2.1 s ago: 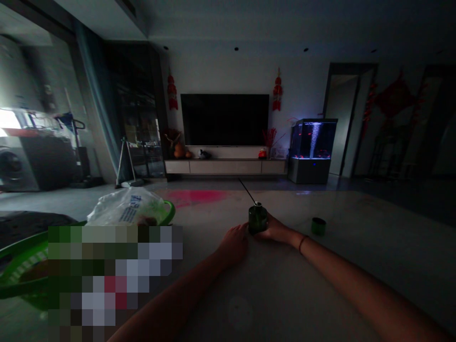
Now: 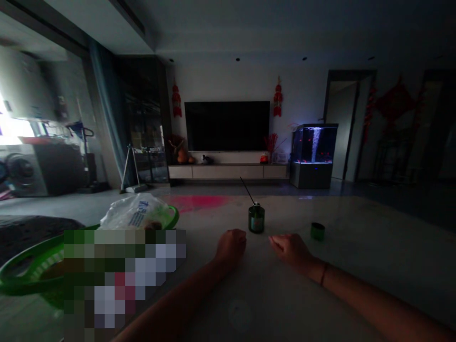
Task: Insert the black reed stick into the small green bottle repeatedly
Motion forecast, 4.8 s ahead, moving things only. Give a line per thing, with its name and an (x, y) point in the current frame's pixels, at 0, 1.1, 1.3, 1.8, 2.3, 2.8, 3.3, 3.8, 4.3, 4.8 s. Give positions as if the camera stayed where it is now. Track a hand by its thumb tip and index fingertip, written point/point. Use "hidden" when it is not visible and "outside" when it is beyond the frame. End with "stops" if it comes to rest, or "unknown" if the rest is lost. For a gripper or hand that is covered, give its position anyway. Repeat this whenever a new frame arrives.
black reed stick: (250, 195) (250, 195) (250, 195) (251, 194) (254, 193) (252, 195) (281, 192) (281, 232) stops
left hand: (239, 240)/(241, 248) (242, 234)/(238, 233) (243, 234)/(237, 235) (242, 233)/(236, 240) stops
right hand: (270, 241)/(277, 253) (258, 208)/(259, 200) (253, 203)/(252, 203) (254, 204)/(254, 206) (257, 203)/(257, 205) (256, 202)/(255, 203) (281, 191)/(281, 192) (259, 203)/(255, 206) stops

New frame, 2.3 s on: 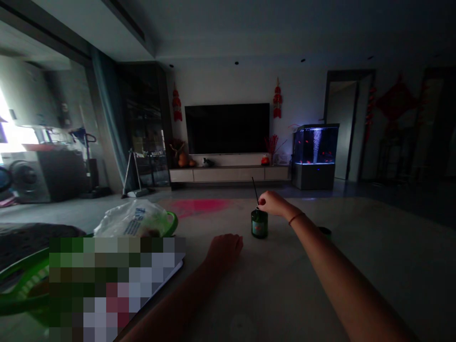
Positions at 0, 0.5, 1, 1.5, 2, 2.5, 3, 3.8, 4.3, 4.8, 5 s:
black reed stick: (256, 197) (254, 199) (285, 196) (292, 245) stops
right hand: (260, 207)/(259, 209) (258, 205)/(257, 207) (285, 194)/(284, 195) (261, 207)/(258, 210) (259, 209)/(259, 209) (261, 206)/(257, 206) (261, 206)/(259, 203) (260, 208)/(259, 208) (258, 209)/(261, 206) (262, 202)/(261, 204) (261, 204)/(259, 205)

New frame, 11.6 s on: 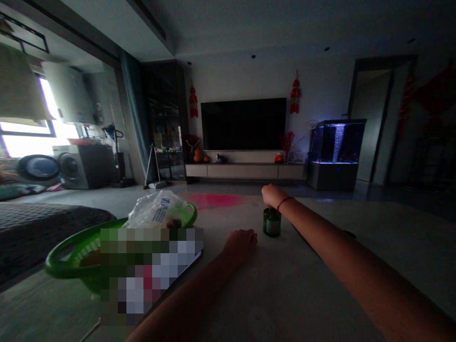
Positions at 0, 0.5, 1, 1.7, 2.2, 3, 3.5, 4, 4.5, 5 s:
white wick stick: hidden hidden hidden hidden (275, 204) (300, 290) stops
green bottle cap: (350, 235) (350, 235) (350, 235) (350, 235) (350, 235) (347, 240) (278, 193) (274, 199) (278, 200) (281, 200)
left hand: (255, 235)/(252, 240) (255, 235)/(252, 240) (256, 235)/(253, 240) (256, 236)/(252, 241) (255, 236)/(252, 241) (255, 235)/(252, 240) (255, 235)/(252, 240) (255, 234)/(252, 239) (280, 234)/(269, 218) (281, 233)/(271, 221)
right hand: (270, 204)/(264, 197) (278, 208)/(270, 205) (277, 209)/(272, 208) (282, 208)/(280, 211) (277, 204)/(278, 203) (346, 248)/(339, 240) (281, 195)/(286, 192) (275, 207)/(279, 198) (274, 209)/(273, 200) (288, 202)/(278, 208)

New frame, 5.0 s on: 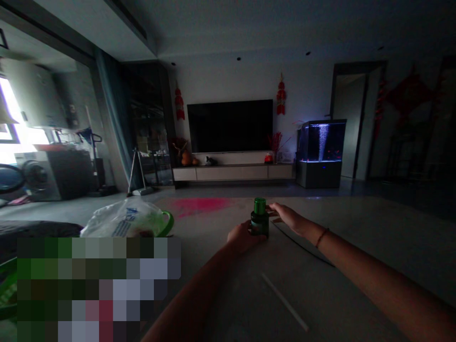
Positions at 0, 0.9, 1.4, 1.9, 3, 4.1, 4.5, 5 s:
small green glass bottle: (259, 223) (260, 224) (260, 224) (260, 223) (259, 223) (254, 268) stops
white wick stick: (284, 301) (284, 301) (284, 301) (284, 301) (304, 242) (288, 265) (292, 279) (292, 279)
green bottle cap: (259, 205) (260, 206) (260, 205) (259, 205) (259, 206) (253, 237) stops
right hand: (271, 205)/(261, 212) (273, 199)/(273, 195) (271, 203)/(272, 204) (270, 207)/(268, 209) (300, 239)/(300, 243) (291, 271)/(290, 262) (315, 281)/(311, 294) (305, 292)/(320, 320)

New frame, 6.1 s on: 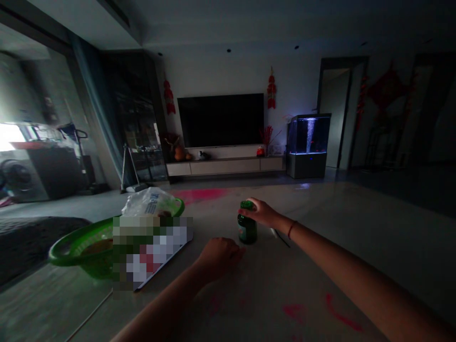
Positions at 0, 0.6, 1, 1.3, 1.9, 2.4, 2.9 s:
small green glass bottle: (247, 228) (245, 224) (254, 198) (264, 198) (239, 222) (237, 231) (240, 233)
green bottle cap: (247, 207) (247, 204) (254, 177) (262, 176) (236, 196) (235, 206) (239, 209)
left hand: (244, 250)/(232, 263) (243, 251)/(236, 261) (241, 254)/(241, 253) (247, 241)/(248, 243) (224, 218)/(248, 224) (229, 228)/(243, 231) (230, 228)/(246, 233)
right hand: (240, 212)/(244, 209) (239, 211)/(241, 213) (246, 187)/(247, 188) (254, 187)/(256, 189) (230, 209)/(229, 211) (228, 200)/(234, 200) (228, 204)/(238, 205)

